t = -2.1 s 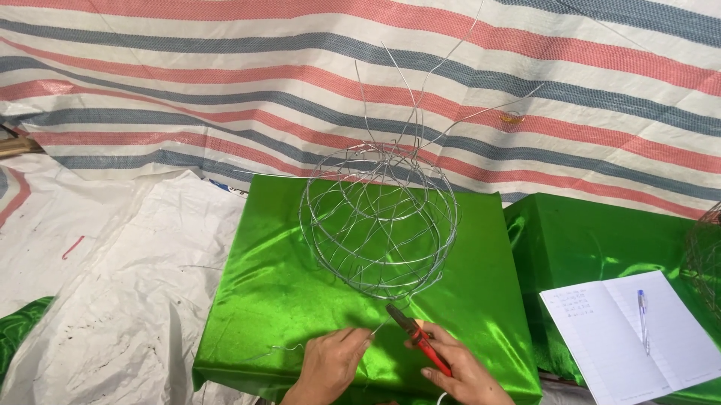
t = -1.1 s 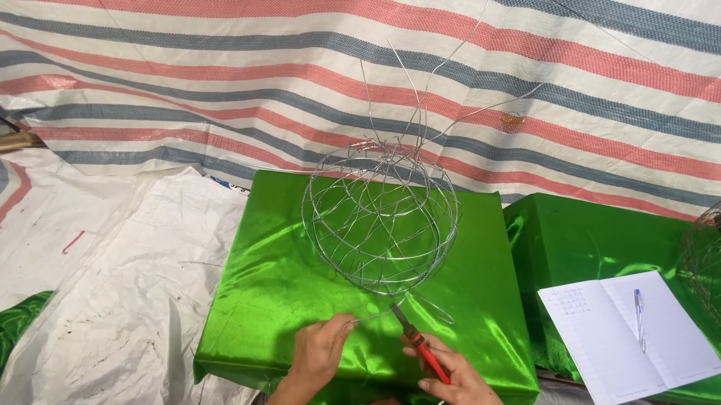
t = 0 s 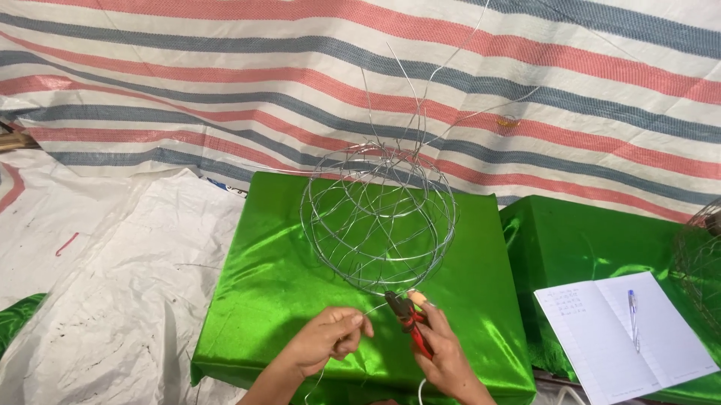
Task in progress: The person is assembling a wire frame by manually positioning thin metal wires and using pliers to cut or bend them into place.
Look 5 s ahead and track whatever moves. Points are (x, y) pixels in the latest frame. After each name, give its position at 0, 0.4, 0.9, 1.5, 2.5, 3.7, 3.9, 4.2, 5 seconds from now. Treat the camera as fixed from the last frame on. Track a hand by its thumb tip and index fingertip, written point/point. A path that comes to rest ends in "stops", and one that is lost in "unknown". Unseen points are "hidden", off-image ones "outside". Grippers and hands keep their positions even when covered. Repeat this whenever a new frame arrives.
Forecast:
red-handled pliers: (410, 321) (418, 322) (420, 324) (423, 319) (408, 333) (407, 345) (408, 347) (405, 340) (401, 334)
thin metal wire with hooked end: (367, 314) (354, 301) (348, 309) (352, 313) (362, 321) (380, 324) (383, 328) (378, 323) (366, 316)
left hand: (361, 318)/(366, 335) (351, 309)/(352, 301) (329, 307)/(345, 301) (334, 322)/(347, 311) (353, 326)/(361, 331) (374, 328)/(382, 328) (376, 332)/(384, 338) (376, 328)/(384, 327) (364, 322)/(370, 324)
right hand: (415, 342)/(404, 323) (413, 373)/(399, 324) (421, 377)/(402, 338) (431, 348)/(413, 324) (411, 370)/(396, 350) (402, 377)/(398, 359) (402, 372)/(404, 329) (407, 353)/(405, 320) (402, 352)/(400, 317)

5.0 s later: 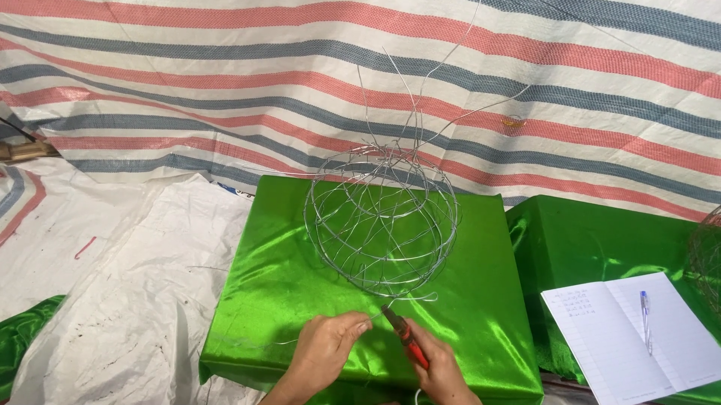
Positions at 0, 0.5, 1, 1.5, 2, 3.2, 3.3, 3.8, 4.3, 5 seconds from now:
red-handled pliers: (407, 336) (402, 346) (400, 348) (391, 338) (395, 341) (412, 351) (410, 351) (415, 350) stops
thin metal wire with hooked end: (371, 318) (373, 319) (373, 323) (364, 315) (367, 301) (379, 326) (379, 327) (383, 328) (392, 332) (387, 325)
left hand: (368, 324)/(374, 325) (370, 324)/(373, 330) (372, 331)/(377, 338) (357, 320)/(365, 321) (361, 302)/(368, 297) (378, 328)/(379, 342) (378, 331)/(379, 345) (381, 333)/(384, 345) (393, 335)/(396, 348) (384, 328)/(384, 333)
right hand: (408, 355)/(405, 320) (395, 378)/(396, 326) (393, 381)/(389, 334) (387, 366)/(383, 317) (390, 382)/(386, 329) (414, 389)/(409, 332) (412, 390)/(409, 337) (421, 376)/(415, 344) (437, 371)/(423, 331) (421, 379)/(420, 335)

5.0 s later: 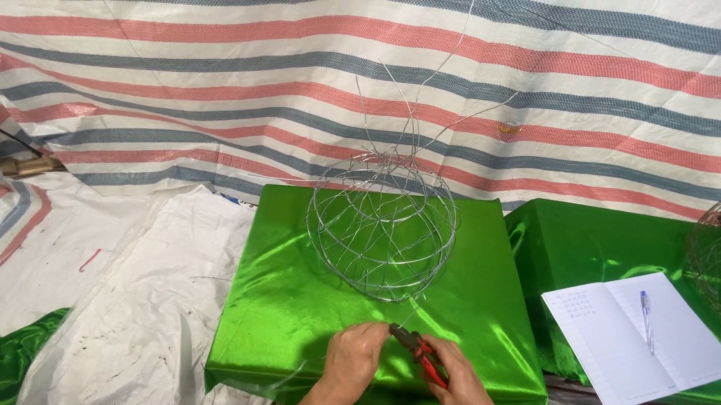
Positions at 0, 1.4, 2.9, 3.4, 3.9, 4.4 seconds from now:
red-handled pliers: (421, 352) (420, 356) (424, 349) (420, 342) (425, 338) (432, 331)
thin metal wire with hooked end: (389, 328) (389, 331) (385, 332) (382, 327) (372, 324) (351, 295)
left hand: (386, 331)/(385, 335) (385, 336)/(390, 347) (385, 342)/(397, 332) (378, 328)/(390, 333) (372, 322)/(385, 318) (362, 268)/(376, 263)
right hand: (424, 382)/(422, 338) (418, 392)/(413, 340) (435, 371)/(423, 332) (433, 376)/(421, 323) (421, 377)/(410, 337) (420, 363)/(412, 329)

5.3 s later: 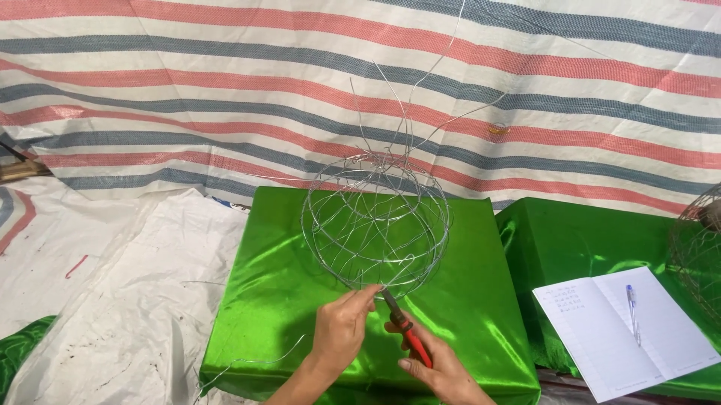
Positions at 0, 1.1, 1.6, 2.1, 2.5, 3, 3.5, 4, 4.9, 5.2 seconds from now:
red-handled pliers: (406, 327) (400, 326) (406, 338) (413, 344) (416, 332) (442, 318) (421, 335) (417, 339) (419, 340) (423, 342)
thin metal wire with hooked end: (360, 301) (361, 301) (373, 315) (380, 326) (382, 320) (373, 323) (383, 328) (386, 325) (393, 312) (396, 314)
left hand: (364, 302)/(379, 286) (360, 304)/(372, 289) (377, 313)/(382, 327) (385, 324)/(388, 338) (388, 321)/(399, 314) (366, 330)/(365, 341) (378, 338)/(384, 348) (381, 335)/(388, 349) (376, 324)/(383, 324) (372, 322)/(372, 335)
right hand: (396, 364)/(398, 312) (394, 358)/(393, 314) (400, 370)/(394, 327) (409, 369)/(398, 330) (423, 338)/(417, 311) (439, 336)/(444, 307) (417, 367)/(415, 319) (419, 366)/(412, 325) (412, 372)/(413, 321) (419, 376)/(416, 323)

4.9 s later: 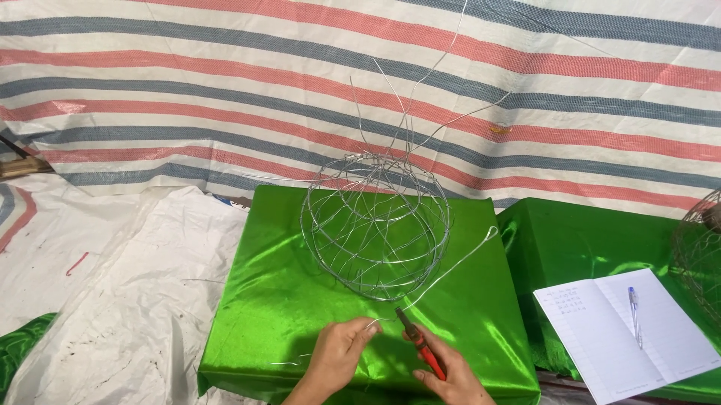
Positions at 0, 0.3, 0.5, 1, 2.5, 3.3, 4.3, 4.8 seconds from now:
red-handled pliers: (420, 343) (424, 345) (422, 347) (423, 348) (418, 338) (412, 347) (420, 370) (427, 353)
thin metal wire with hooked end: (394, 315) (397, 316) (396, 316) (397, 320) (391, 312) (392, 317) (404, 332) (408, 323)
left hand: (376, 327)/(384, 327) (373, 325)/(373, 338) (374, 323)/(372, 333) (381, 332)/(378, 355) (377, 326)/(389, 330) (380, 329)/(393, 335) (388, 346)/(395, 361) (394, 331)/(401, 342)
right hand: (413, 375)/(414, 324) (420, 380)/(417, 326) (419, 379)/(418, 329) (422, 377)/(415, 348) (414, 357)/(423, 322) (404, 374)/(414, 336) (409, 401)/(407, 368) (422, 383)/(426, 339)

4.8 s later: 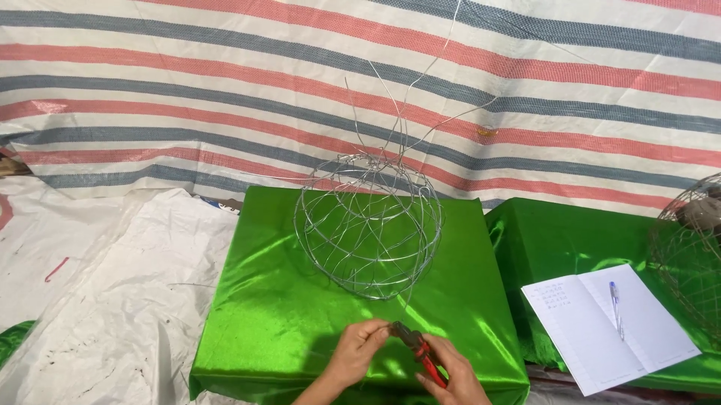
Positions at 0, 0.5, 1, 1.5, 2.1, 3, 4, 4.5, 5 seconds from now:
red-handled pliers: (420, 350) (430, 355) (432, 353) (430, 349) (431, 339) (428, 334) (436, 334) (437, 340) (444, 341)
thin metal wire with hooked end: (401, 321) (404, 327) (411, 326) (408, 321) (409, 314) (406, 304) (417, 306) stops
left hand: (388, 328)/(395, 340) (389, 341)/(392, 356) (393, 340)/(390, 348) (385, 328)/(380, 344) (388, 319)/(379, 337) (356, 314)/(374, 310) (393, 322)/(397, 338) (395, 322)/(396, 338) (398, 326)/(399, 344)
right hand: (416, 379)/(419, 336) (431, 379)/(423, 337) (429, 381)/(426, 337) (432, 367)/(430, 333) (435, 360)/(435, 319) (425, 359)/(427, 329) (433, 350)/(438, 325) (430, 365)/(439, 322) (436, 365)/(443, 324)

